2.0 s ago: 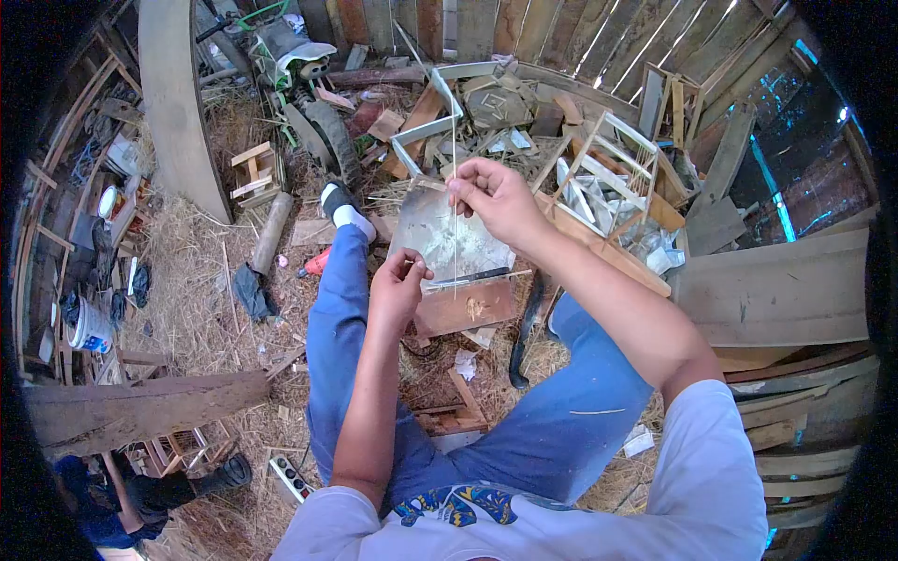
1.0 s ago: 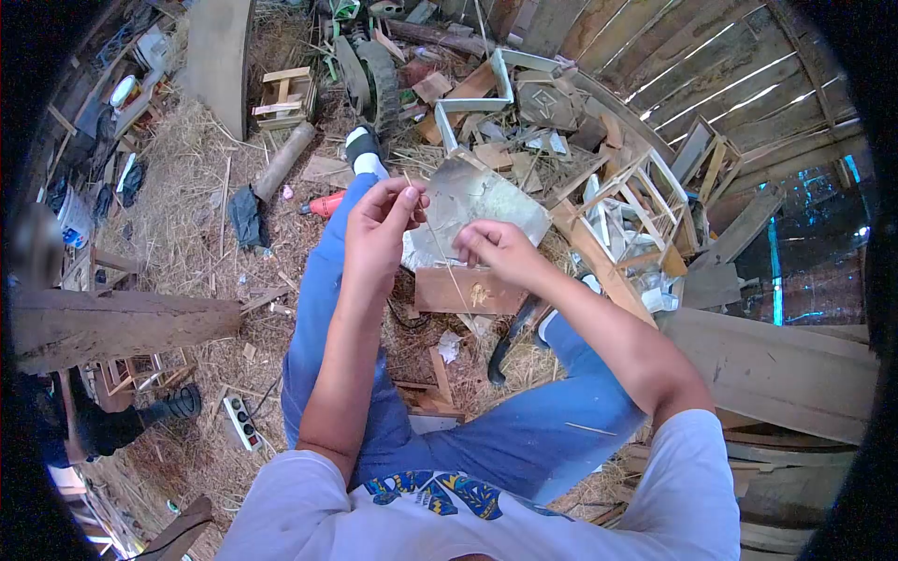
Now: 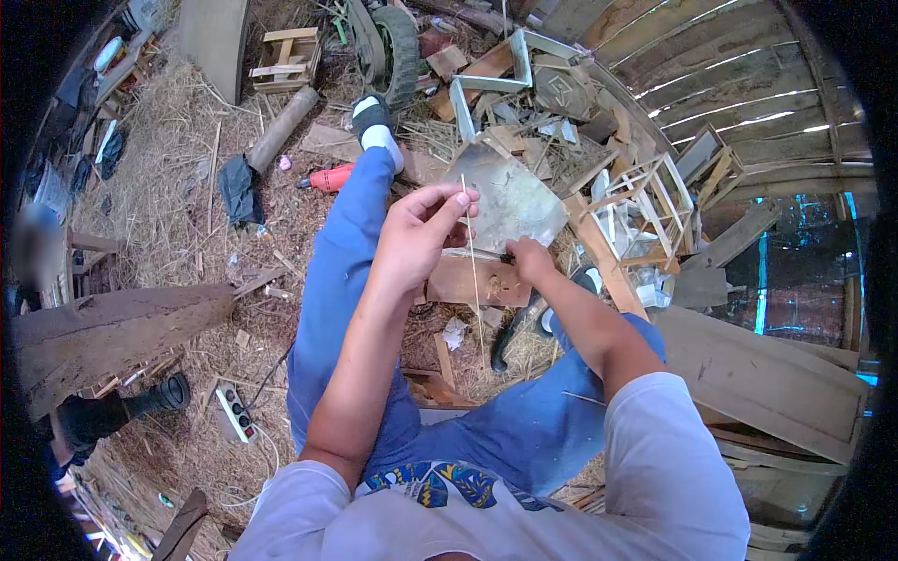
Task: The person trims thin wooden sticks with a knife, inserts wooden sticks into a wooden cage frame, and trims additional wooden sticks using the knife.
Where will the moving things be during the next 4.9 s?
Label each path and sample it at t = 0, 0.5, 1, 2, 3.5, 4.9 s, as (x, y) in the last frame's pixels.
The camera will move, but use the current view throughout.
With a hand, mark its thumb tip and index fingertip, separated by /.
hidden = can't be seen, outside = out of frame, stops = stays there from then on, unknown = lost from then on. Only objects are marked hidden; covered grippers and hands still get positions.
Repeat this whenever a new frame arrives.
thin wooden stick: (473, 264) (475, 276) (528, 224) (551, 231) (557, 229) (560, 238)
black-handled knife: (484, 254) (513, 199) (528, 198) (563, 191) (520, 229) (559, 192)
left hand: (464, 195)/(472, 198) (480, 201)/(485, 204) (527, 221)/(539, 228) (551, 244)/(560, 259) (551, 255)/(562, 254) (557, 258)/(566, 266)
right hand: (516, 257)/(511, 252) (526, 221)/(532, 212) (571, 216)/(570, 210) (604, 219)/(605, 212) (571, 257)/(583, 246) (617, 224)/(623, 221)

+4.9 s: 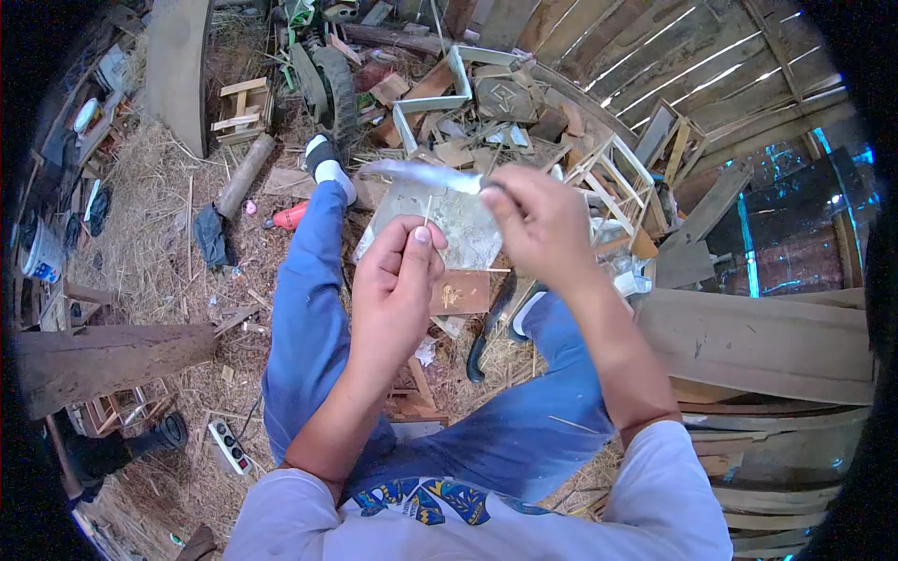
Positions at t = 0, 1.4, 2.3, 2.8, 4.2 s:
black-handled knife: (452, 180) (457, 192) (466, 173) (426, 226) (437, 224)
right hand: (485, 188)/(501, 185) (482, 208)/(495, 205) (484, 199)/(502, 200) (455, 235)/(471, 229) (465, 237)/(481, 229)

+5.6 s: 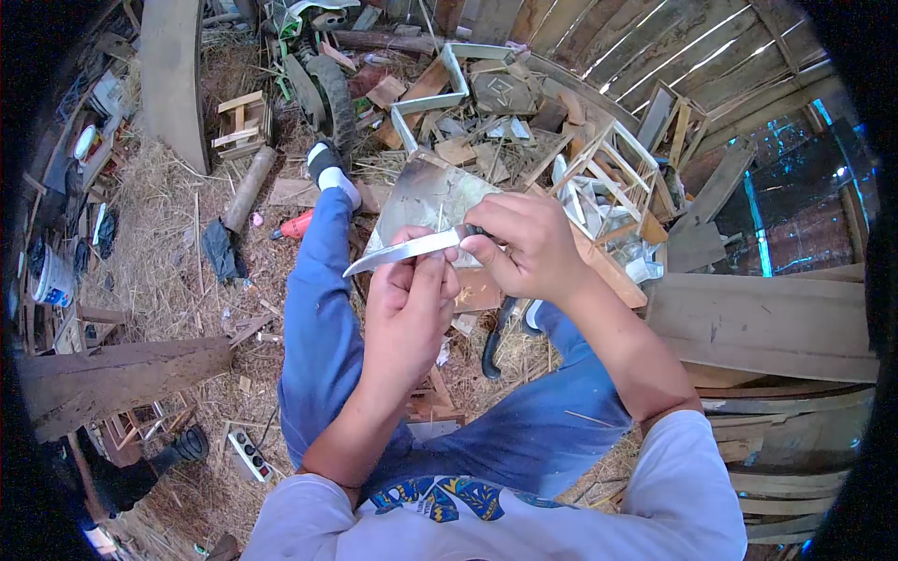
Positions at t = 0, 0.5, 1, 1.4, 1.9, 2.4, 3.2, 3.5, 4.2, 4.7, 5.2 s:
thin wooden stick: (439, 220) (439, 237) (445, 231) (447, 226) (472, 233) (448, 213) (437, 218) (443, 219) (470, 224) (445, 223) (443, 218)
black-handled knife: (435, 241) (452, 220) (463, 178) (471, 146) (487, 148) (469, 185) (459, 197) (451, 214) (496, 156) (463, 205) (440, 225)
left hand: (440, 244)/(450, 246) (436, 246)/(450, 257) (442, 245)/(453, 251) (446, 241)/(454, 245) (471, 252)/(476, 260) (444, 231)/(452, 240) (434, 235)/(437, 244) (439, 237)/(443, 246) (460, 243)/(462, 251) (440, 243)/(438, 250) (432, 237)/(432, 247)
right hand: (461, 247)/(476, 227) (471, 222)/(483, 211) (500, 173)/(501, 179) (474, 190)/(469, 210) (476, 212)/(478, 211) (498, 213)/(500, 209) (483, 224)/(486, 218) (480, 238)/(484, 236) (511, 190)/(510, 191) (495, 223)/(493, 217) (468, 245)/(468, 238)

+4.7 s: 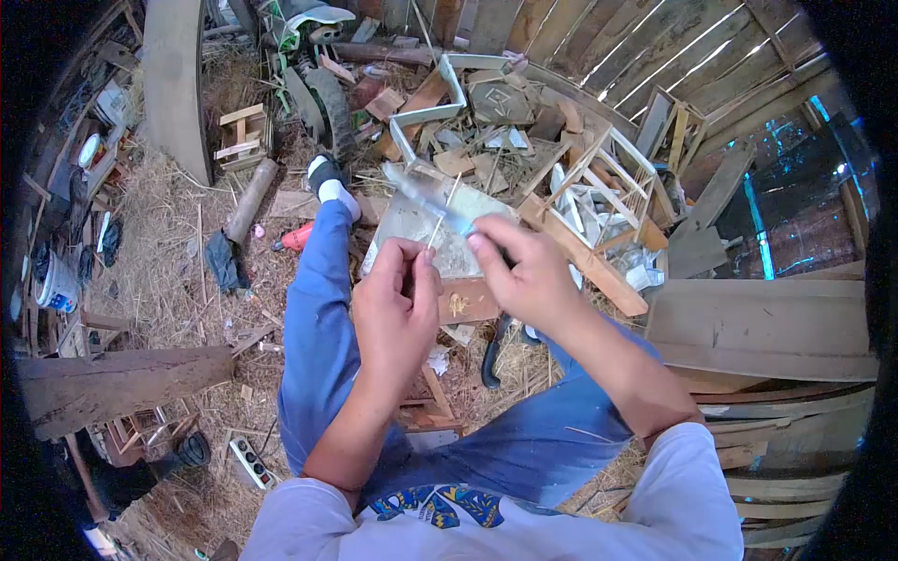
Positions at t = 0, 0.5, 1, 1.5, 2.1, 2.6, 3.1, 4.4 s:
thin wooden stick: (432, 236) (431, 230) (432, 236) (430, 237) (457, 241) (441, 229) stops
black-handled knife: (449, 217) (428, 237) (454, 208) (446, 217) (478, 162) (448, 215) (447, 212) (448, 201)
left hand: (427, 255)/(426, 263) (421, 249)/(420, 259) (420, 253)/(419, 259) (423, 255)/(420, 258) (450, 259)/(448, 262) (434, 249)/(437, 258) stops
right hand: (480, 234)/(479, 229) (455, 257)/(456, 250) (477, 233)/(478, 229) (471, 236)/(474, 232) (473, 208)/(474, 213) (477, 229)/(482, 226) stops

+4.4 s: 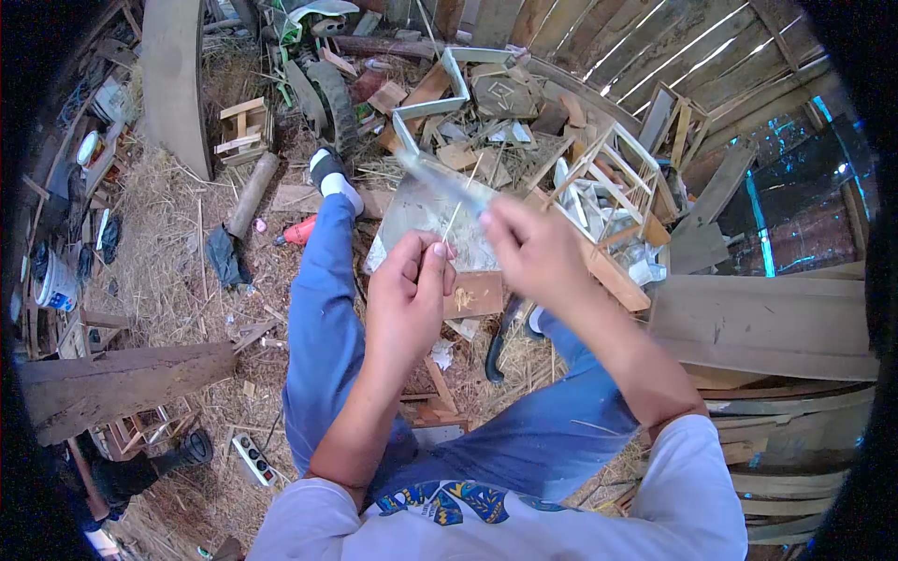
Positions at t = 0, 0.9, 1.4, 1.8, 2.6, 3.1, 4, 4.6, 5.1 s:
thin wooden stick: (450, 224) (441, 221) (443, 216) (472, 226) (457, 206) (438, 205) (476, 217) (481, 210) (477, 198)
black-handled knife: (460, 195) (458, 201) (466, 183) (500, 152) (448, 227) (446, 222) (507, 139) (505, 154) (460, 221)
left hand: (441, 245)/(451, 253) (433, 245)/(441, 256) (437, 241)/(443, 252) (462, 249)/(466, 259) (439, 251)/(436, 253) (421, 248)/(420, 246) (454, 252)/(456, 256) (457, 251)/(464, 255) (451, 252)/(462, 261)
right hand: (483, 222)/(489, 225) (482, 224)/(490, 225) (483, 218)/(488, 221) (488, 193)/(490, 204) (486, 234)/(490, 235) (476, 240)/(483, 239) (497, 177)/(495, 189) (521, 180)/(520, 204) (490, 235)/(507, 241)

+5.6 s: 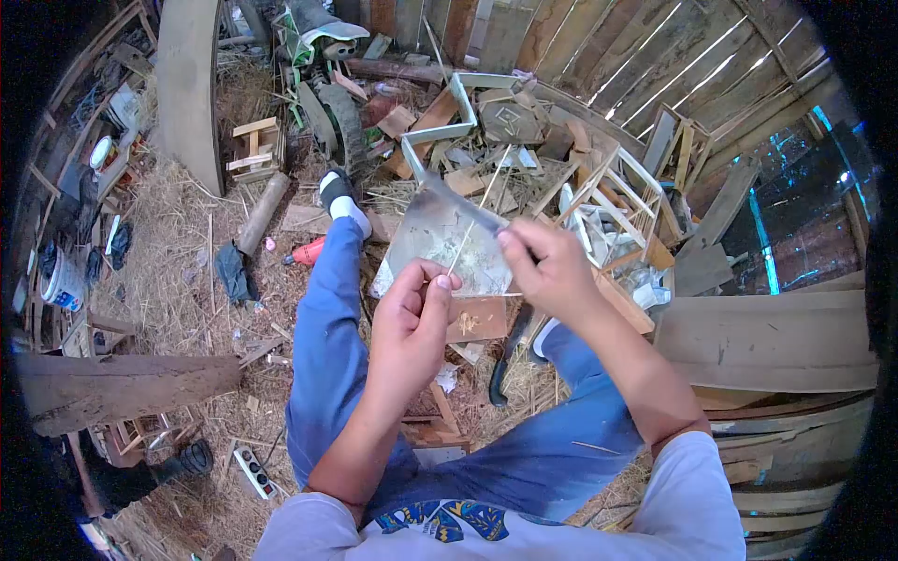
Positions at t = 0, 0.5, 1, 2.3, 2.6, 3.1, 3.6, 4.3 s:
thin wooden stick: (470, 229) (453, 220) (458, 218) (478, 222) (477, 222) (466, 218) stops
black-handled knife: (480, 216) (453, 252) (452, 256) (497, 187) (485, 201) (485, 208) (483, 220) (464, 222)
left hand: (447, 280)/(453, 286) (431, 269)/(438, 278) (436, 273)/(446, 280) (451, 277)/(464, 289) (449, 280)/(459, 294) (443, 278)/(451, 290) (438, 272)/(447, 286) (435, 268)/(445, 282)
right hand: (499, 240)/(513, 255) (474, 269)/(489, 276) (482, 259)/(497, 267) (515, 210)/(529, 224) (503, 231)/(515, 242) (501, 239)/(506, 248) (489, 241)/(507, 255) (482, 239)/(495, 248)

